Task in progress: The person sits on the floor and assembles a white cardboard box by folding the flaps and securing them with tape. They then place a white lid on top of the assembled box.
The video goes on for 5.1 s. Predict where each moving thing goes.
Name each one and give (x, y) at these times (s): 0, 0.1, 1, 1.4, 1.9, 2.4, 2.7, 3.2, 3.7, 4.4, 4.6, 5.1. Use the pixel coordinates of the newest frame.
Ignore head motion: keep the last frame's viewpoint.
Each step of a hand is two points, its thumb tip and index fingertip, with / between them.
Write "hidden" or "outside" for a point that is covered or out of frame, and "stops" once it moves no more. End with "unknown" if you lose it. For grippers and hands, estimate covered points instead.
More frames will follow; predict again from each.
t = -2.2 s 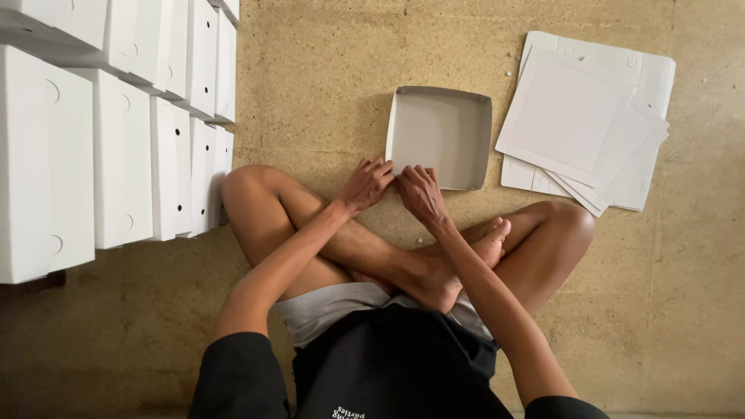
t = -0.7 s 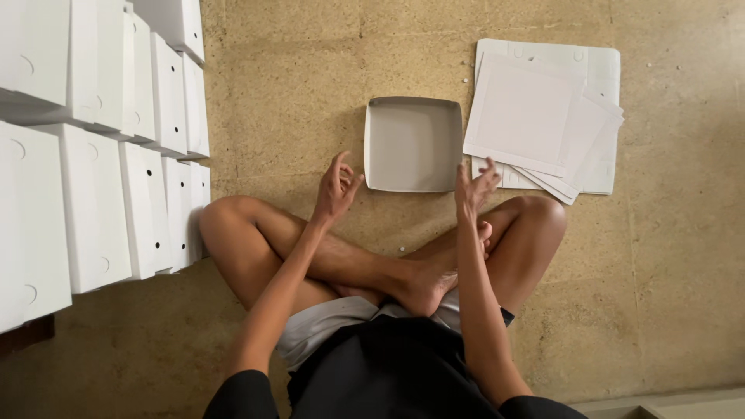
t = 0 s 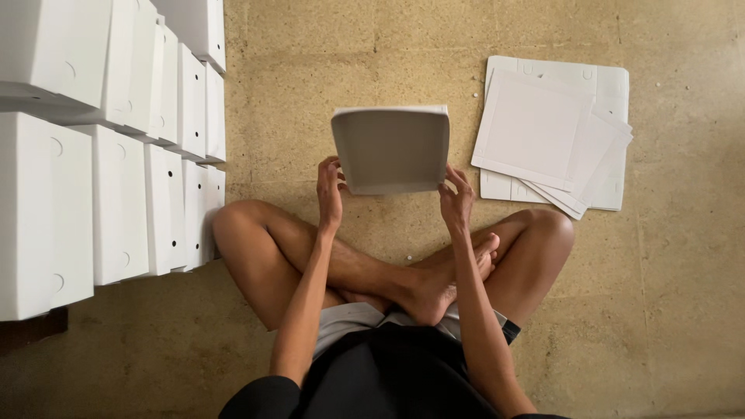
white cardboard box lid: (391, 149) (388, 150) (378, 118) (381, 67) (380, 50) stops
white and grey cardboard box blank with holes: (594, 86) (594, 86) (594, 86) (594, 86) (594, 86) (594, 86) (494, 123) (499, 127) (518, 111) (415, 138) (406, 161) (392, 152)
bunch of small white cardboard sheets: (538, 133) (538, 133) (538, 133) (538, 133) (538, 133) (557, 136) (561, 140) (567, 142) (594, 135) (574, 104) stops
left hand: (332, 164)/(341, 158) (318, 170)/(337, 153) (352, 143)/(336, 118) (363, 111)/(344, 84) (356, 105)/(331, 85) (437, 169)/(425, 152) (499, 196)/(479, 175) (498, 190)/(487, 174) (468, 136)/(476, 116) (471, 229)/(473, 214) (412, 196)/(402, 158) (342, 162)/(327, 134)
right hand: (442, 187)/(449, 160) (445, 184)/(449, 159) (420, 138)/(430, 110) (414, 105)/(427, 74) (435, 105)/(451, 80) (490, 153)/(529, 130) (489, 160)/(527, 134) (505, 170)/(526, 138) (533, 175)/(548, 142) (490, 161)/(492, 154) (454, 184)/(460, 173) (436, 170)/(454, 140)

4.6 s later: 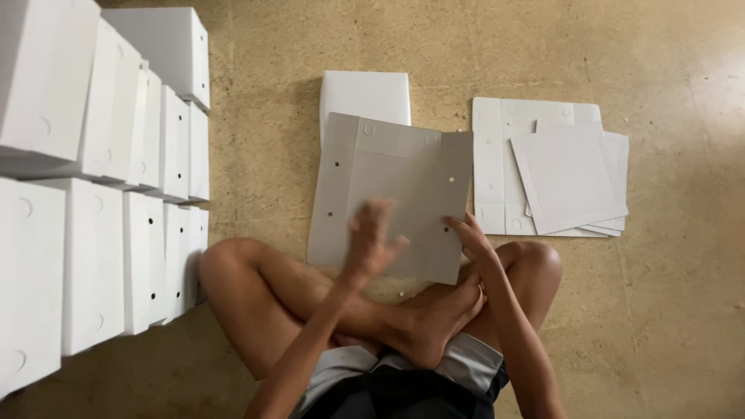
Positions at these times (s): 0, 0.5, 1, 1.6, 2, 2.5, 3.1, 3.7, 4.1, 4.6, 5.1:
white and grey cardboard box blank with holes: (393, 196) (380, 189) (388, 184) (388, 185) (388, 186) (385, 189) (386, 190) (385, 190) (378, 186) (379, 188) (391, 197)
left hand: (404, 238)/(394, 202) (331, 201)/(315, 173) (359, 192)/(341, 164) (368, 190)/(357, 165) (355, 195)/(335, 168) (335, 197)/(321, 177) (343, 195)/(326, 179) (349, 200)/(334, 179) (326, 188)/(313, 173) (302, 177)/(312, 166) (318, 201)/(315, 174)
right hand: (443, 219)/(447, 207) (425, 207)/(442, 177) (417, 194)/(431, 164) (414, 190)/(427, 164) (422, 192)/(438, 170) (422, 194)/(443, 179) (421, 197)/(440, 179) (422, 194)/(434, 173) (420, 191)/(436, 176) (423, 192)/(440, 184) (454, 207)/(466, 193)

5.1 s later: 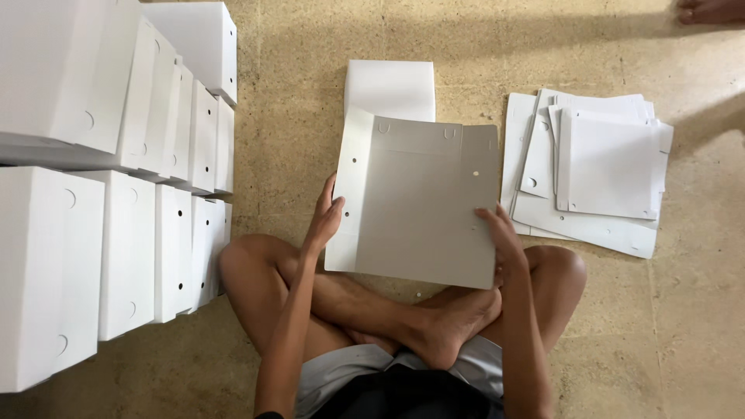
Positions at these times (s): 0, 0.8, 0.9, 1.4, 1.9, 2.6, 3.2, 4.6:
white and grey cardboard box blank with holes: (413, 199) (407, 231) (405, 223) (400, 166) (400, 193) (397, 188) (394, 188) (392, 183)
left hand: (339, 201)/(337, 173) (327, 233)/(320, 195) (330, 226)/(323, 194) (338, 165)/(331, 136) (369, 191)/(357, 172) (339, 186)/(321, 154) (358, 265)/(364, 221) (374, 216)/(355, 205)
right hand: (476, 211)/(488, 197) (466, 223)/(479, 209) (464, 219)/(473, 204) (450, 176)/(461, 152) (436, 204)/(440, 175) (455, 195)/(478, 168) (424, 270)/(412, 222) (424, 216)/(428, 207)

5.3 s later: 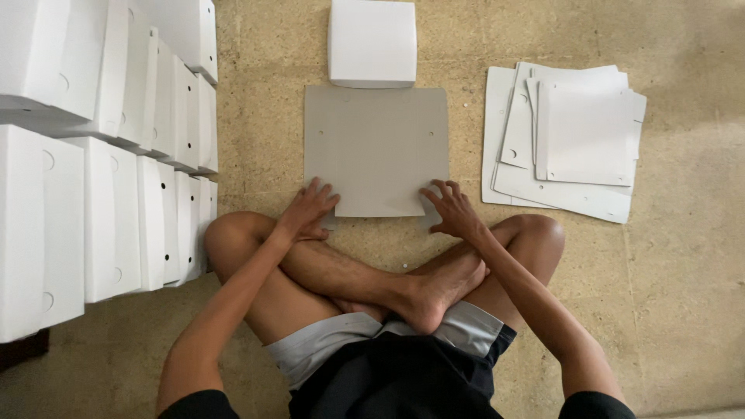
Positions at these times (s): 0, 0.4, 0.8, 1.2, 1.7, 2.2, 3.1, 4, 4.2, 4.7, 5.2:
left hand: (324, 234)/(338, 199) (324, 202)/(323, 200) (324, 179)/(319, 178) (334, 197)/(324, 191) (321, 124)/(326, 94) (317, 122)/(323, 96) (318, 124)/(311, 90) (381, 189)/(379, 152) (383, 195)/(379, 159) (410, 216)/(404, 186) (418, 265)/(417, 213)
right hand: (432, 232)/(422, 190) (434, 214)/(426, 198) (433, 185)/(432, 184) (427, 216)/(428, 198) (436, 143)/(435, 87) (436, 135)/(437, 102) (438, 134)/(443, 102) (434, 178)/(456, 157) (440, 149)/(471, 130) (451, 138)/(443, 117) (450, 131)/(440, 120)

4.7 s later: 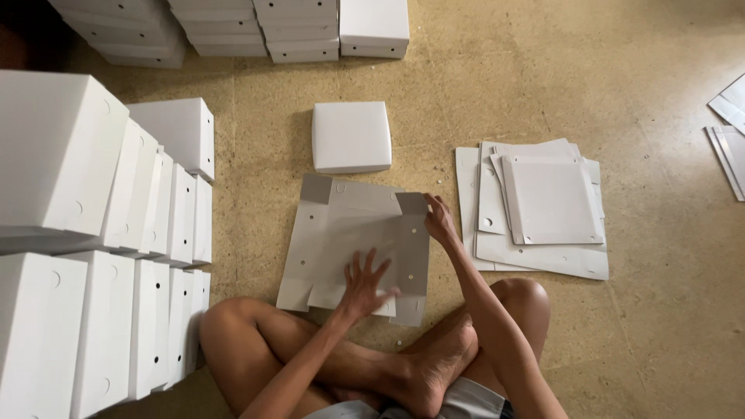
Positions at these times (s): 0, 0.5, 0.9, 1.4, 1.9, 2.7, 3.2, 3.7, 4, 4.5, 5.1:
left hand: (398, 292)/(390, 263) (411, 342)/(406, 288) (412, 325)/(427, 292) (391, 319)/(416, 297) (381, 298)/(415, 302) (391, 291)/(420, 291) (412, 300)/(419, 274) (390, 287)/(423, 284) (403, 283)/(414, 288) (390, 330)/(400, 287) (381, 319)/(394, 288)
right hand: (430, 213)/(421, 195) (428, 207)/(418, 199) (424, 208)/(406, 200) (407, 207)/(397, 207) (409, 206)/(395, 204) (408, 214)/(388, 211) (402, 199)/(396, 190) (405, 213)/(387, 211) (401, 214)/(390, 210) (400, 263)/(401, 219) (416, 289)/(411, 287)

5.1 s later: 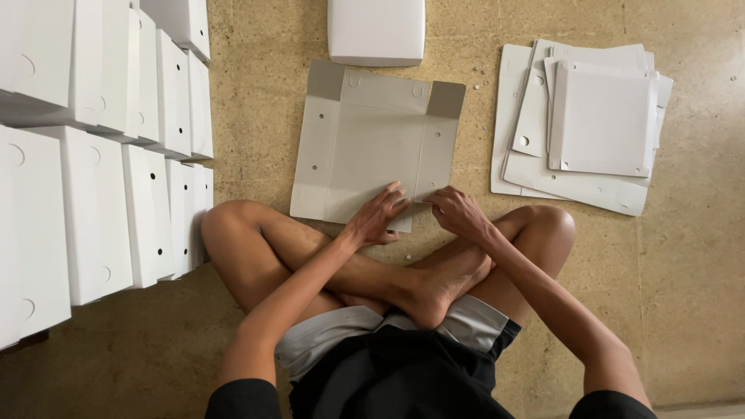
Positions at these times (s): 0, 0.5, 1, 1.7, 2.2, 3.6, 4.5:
white and grey cardboard box blank with holes: (376, 148) (376, 148) (359, 141) (355, 135) (359, 124) stops
left hand: (392, 233)/(409, 203) (392, 233)/(409, 203) (401, 237)/(376, 219) (396, 204)/(373, 204) (394, 188)/(380, 184) (397, 180)/(374, 185) (403, 185)/(379, 189)
right hand: (432, 206)/(427, 203) (427, 195)/(423, 178) (390, 190)/(383, 189) (394, 186)/(373, 176) (395, 176)/(376, 167) (388, 169)/(410, 172) (387, 177)/(406, 179)

